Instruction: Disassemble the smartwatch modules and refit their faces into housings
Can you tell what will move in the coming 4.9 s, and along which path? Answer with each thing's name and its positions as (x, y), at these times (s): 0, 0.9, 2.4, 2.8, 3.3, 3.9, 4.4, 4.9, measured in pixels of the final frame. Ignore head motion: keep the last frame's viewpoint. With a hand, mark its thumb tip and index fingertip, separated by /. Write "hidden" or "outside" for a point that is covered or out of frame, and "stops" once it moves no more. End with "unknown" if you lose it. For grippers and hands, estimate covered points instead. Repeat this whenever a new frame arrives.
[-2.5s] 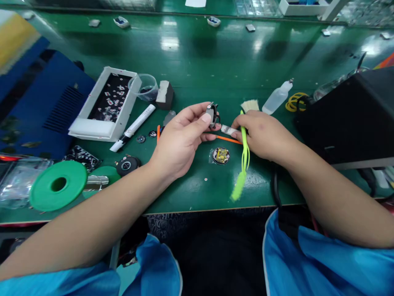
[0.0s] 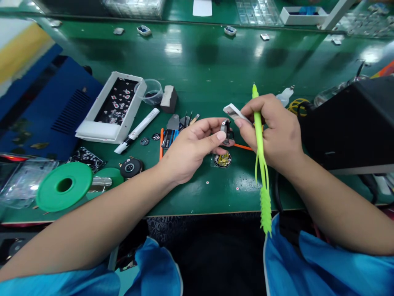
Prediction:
neon green plastic pick tool: (261, 156) (253, 155) (313, 108) stops
small white-grey strip: (235, 113) (239, 132) (243, 135) stops
left hand: (240, 132)/(232, 125) (234, 131)/(230, 122) (231, 129)/(228, 121) stops
right hand: (235, 119)/(238, 121) (237, 129)/(236, 127) (239, 113)/(236, 115) stops

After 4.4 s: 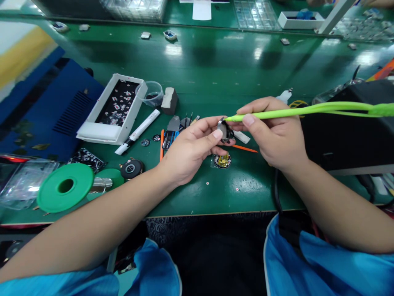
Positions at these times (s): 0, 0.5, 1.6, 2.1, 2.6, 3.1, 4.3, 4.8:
neon green plastic pick tool: (311, 109) (310, 110) (313, 109) (316, 109) (316, 110) (314, 111) (252, 149) (244, 154)
yellow-handled paintbrush: (253, 114) (253, 114) (253, 114) (253, 114) (253, 114) (253, 114) (253, 114) (256, 128)
left hand: (233, 131)/(229, 123) (231, 129)/(230, 123) (229, 128)/(232, 121) (227, 126)/(233, 121) (227, 129)/(230, 119) (232, 130)/(229, 120) (229, 130)/(223, 118) (229, 130)/(222, 118)
right hand: (238, 114)/(236, 118) (238, 114)/(237, 117) (245, 106)/(241, 111) (246, 106)/(241, 111) (248, 104)/(244, 107) (245, 105)/(242, 108) (253, 118)/(248, 113) (261, 133)/(253, 126)

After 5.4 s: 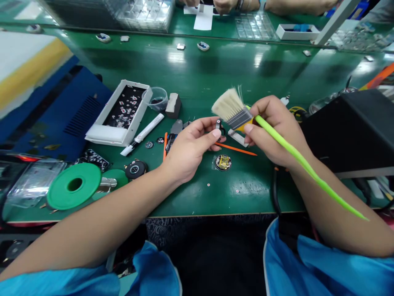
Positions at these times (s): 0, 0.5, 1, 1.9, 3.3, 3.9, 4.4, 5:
neon green plastic pick tool: (305, 163) (273, 160) (296, 172) (257, 154) (313, 131) (309, 138) (309, 139) (285, 151)
right hand: (243, 129)/(249, 120) (244, 128)/(250, 121) (248, 125)/(254, 118) (248, 128)/(248, 117) (249, 115)/(241, 119) (246, 126)/(242, 127) (247, 126)/(240, 129) (245, 119)/(236, 109)

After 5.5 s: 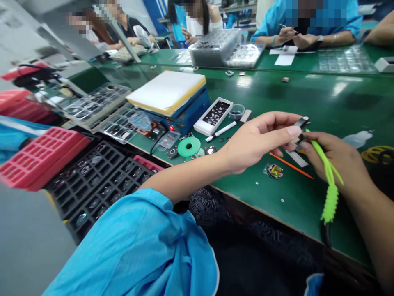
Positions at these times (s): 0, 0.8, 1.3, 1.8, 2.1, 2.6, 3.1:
round dark smartwatch housing: (300, 130) (110, 131) hidden hidden hidden hidden hidden
neon green plastic pick tool: (328, 169) (327, 167) (330, 167) (333, 163) (339, 172) (360, 201) (365, 208)
yellow-handled paintbrush: (304, 141) (301, 148) (301, 148) (310, 150) (304, 148) stops
left hand: (301, 129)/(302, 123) (108, 122)/(106, 121) (113, 120)/(113, 122) (199, 211)/(199, 198) (212, 206)/(215, 191) (212, 197)/(211, 187) (212, 196)/(210, 186)
right hand: (304, 145)/(296, 138) (296, 150)/(295, 146) (298, 150)/(299, 145) (310, 145)/(306, 133) (327, 144)/(316, 131) (364, 186)/(338, 174) (373, 244)/(349, 224)

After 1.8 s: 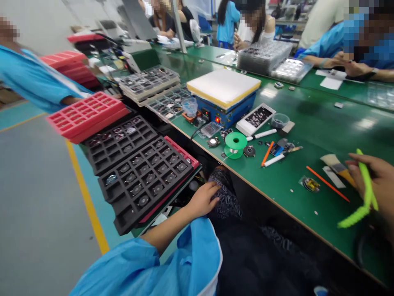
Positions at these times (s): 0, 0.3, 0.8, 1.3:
neon green plastic pick tool: (368, 189) (377, 198) (391, 230) outside
left hand: (218, 201)/(220, 189) (226, 200)/(229, 188) (225, 193)/(225, 183) (226, 192)/(224, 182)
right hand: (348, 168)/(344, 155) (371, 170)/(358, 156) outside/(371, 201) outside/(381, 247)

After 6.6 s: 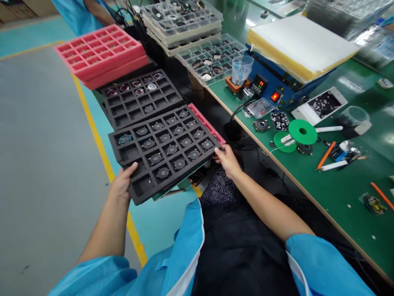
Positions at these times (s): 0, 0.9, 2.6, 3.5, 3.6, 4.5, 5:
black foam tray of dark watch backs: (165, 150) (129, 177) (175, 146) (137, 167) (136, 166) (113, 151) (143, 146)
pink foam tray of watch faces: (206, 124) (206, 124) (206, 124) (172, 115) (173, 117) (180, 145) (192, 152)
black foam tray of silver watch cases: hidden hidden hidden (196, 134) (196, 134) (186, 166) (210, 175)
left hand: (142, 161)/(140, 160) (110, 203)/(107, 191) (150, 161)/(146, 161) unknown
right hand: (212, 147)/(213, 147) (189, 169)/(189, 170) unknown

